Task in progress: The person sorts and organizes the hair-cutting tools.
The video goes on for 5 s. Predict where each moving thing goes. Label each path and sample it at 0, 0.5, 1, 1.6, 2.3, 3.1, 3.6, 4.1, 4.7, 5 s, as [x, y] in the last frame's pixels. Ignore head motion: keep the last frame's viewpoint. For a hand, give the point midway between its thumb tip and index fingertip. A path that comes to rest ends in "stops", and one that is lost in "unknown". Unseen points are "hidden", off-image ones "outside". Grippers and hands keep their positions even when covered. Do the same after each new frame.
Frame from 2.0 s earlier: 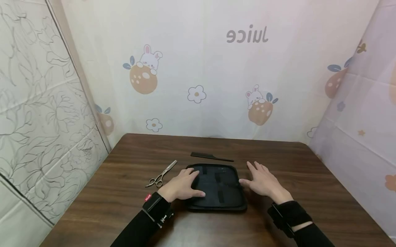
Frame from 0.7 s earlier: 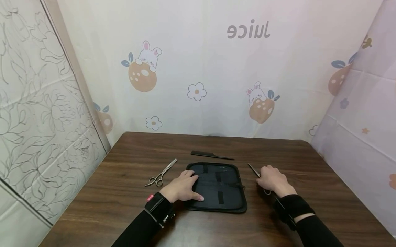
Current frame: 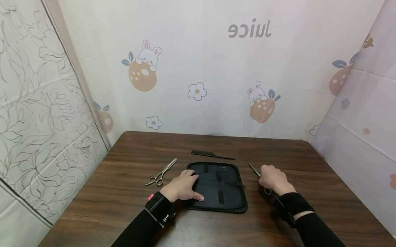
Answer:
silver hair-cutting scissors: [260, 176] [259, 176] [259, 177] [255, 177] [252, 175] [245, 175] [241, 174] [238, 173] [234, 173] [233, 174]
right hand: [271, 180] [270, 182] [269, 183] [266, 183] [261, 181] [254, 180] [250, 179] [247, 178] [243, 178] [240, 178]

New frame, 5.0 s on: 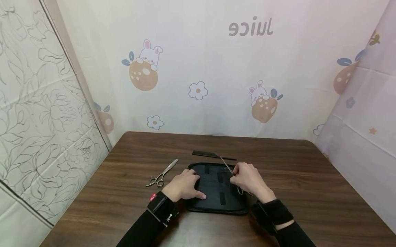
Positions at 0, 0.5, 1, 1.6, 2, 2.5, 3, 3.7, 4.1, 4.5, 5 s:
silver hair-cutting scissors: [233, 174] [229, 174] [226, 172] [222, 171] [220, 171] [218, 169] [217, 169] [215, 169] [214, 169] stops
left hand: [208, 189] [212, 185] [216, 178] [221, 175] [222, 174] [221, 167] [220, 164] stops
right hand: [241, 178] [238, 178] [234, 176] [230, 175] [228, 174] [226, 173] [224, 172] [221, 172] stops

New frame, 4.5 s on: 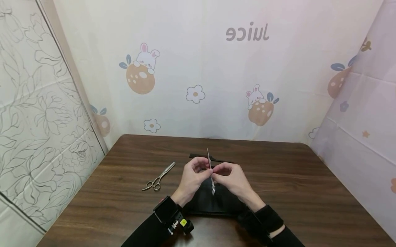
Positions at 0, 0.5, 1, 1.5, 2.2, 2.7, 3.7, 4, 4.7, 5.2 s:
silver hair-cutting scissors: [211, 172] [210, 171] [209, 171] [207, 170] [207, 170] [204, 168] [200, 167] [199, 167] [196, 163] [195, 163]
left hand: [217, 167] [216, 167] [216, 166] [215, 166] [213, 166] [211, 165] [207, 164] [206, 164] [203, 161] [203, 162]
right hand: [218, 175] [217, 175] [220, 176] [231, 186] [236, 192] stops

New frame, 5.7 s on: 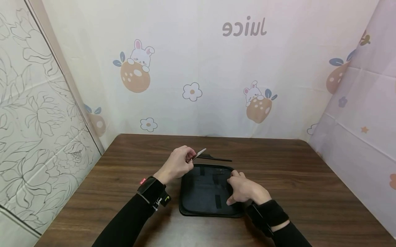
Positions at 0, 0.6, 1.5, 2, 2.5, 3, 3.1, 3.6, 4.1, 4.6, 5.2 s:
silver hair-cutting scissors: [189, 161] [185, 158] [181, 158] [180, 161] [182, 164] [180, 166] [180, 166] [181, 168] [181, 168] [182, 169] [185, 170]
left hand: [198, 161] [194, 158] [191, 159] [191, 163] [194, 165] [193, 168] [192, 169] [192, 171] stops

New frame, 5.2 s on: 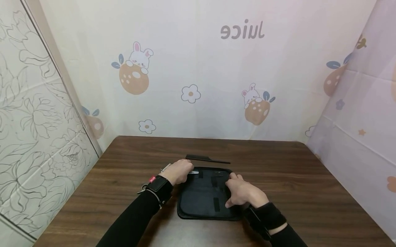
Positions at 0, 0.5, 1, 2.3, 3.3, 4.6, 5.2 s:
left hand: [194, 175] [194, 175] [196, 176] [199, 175] stops

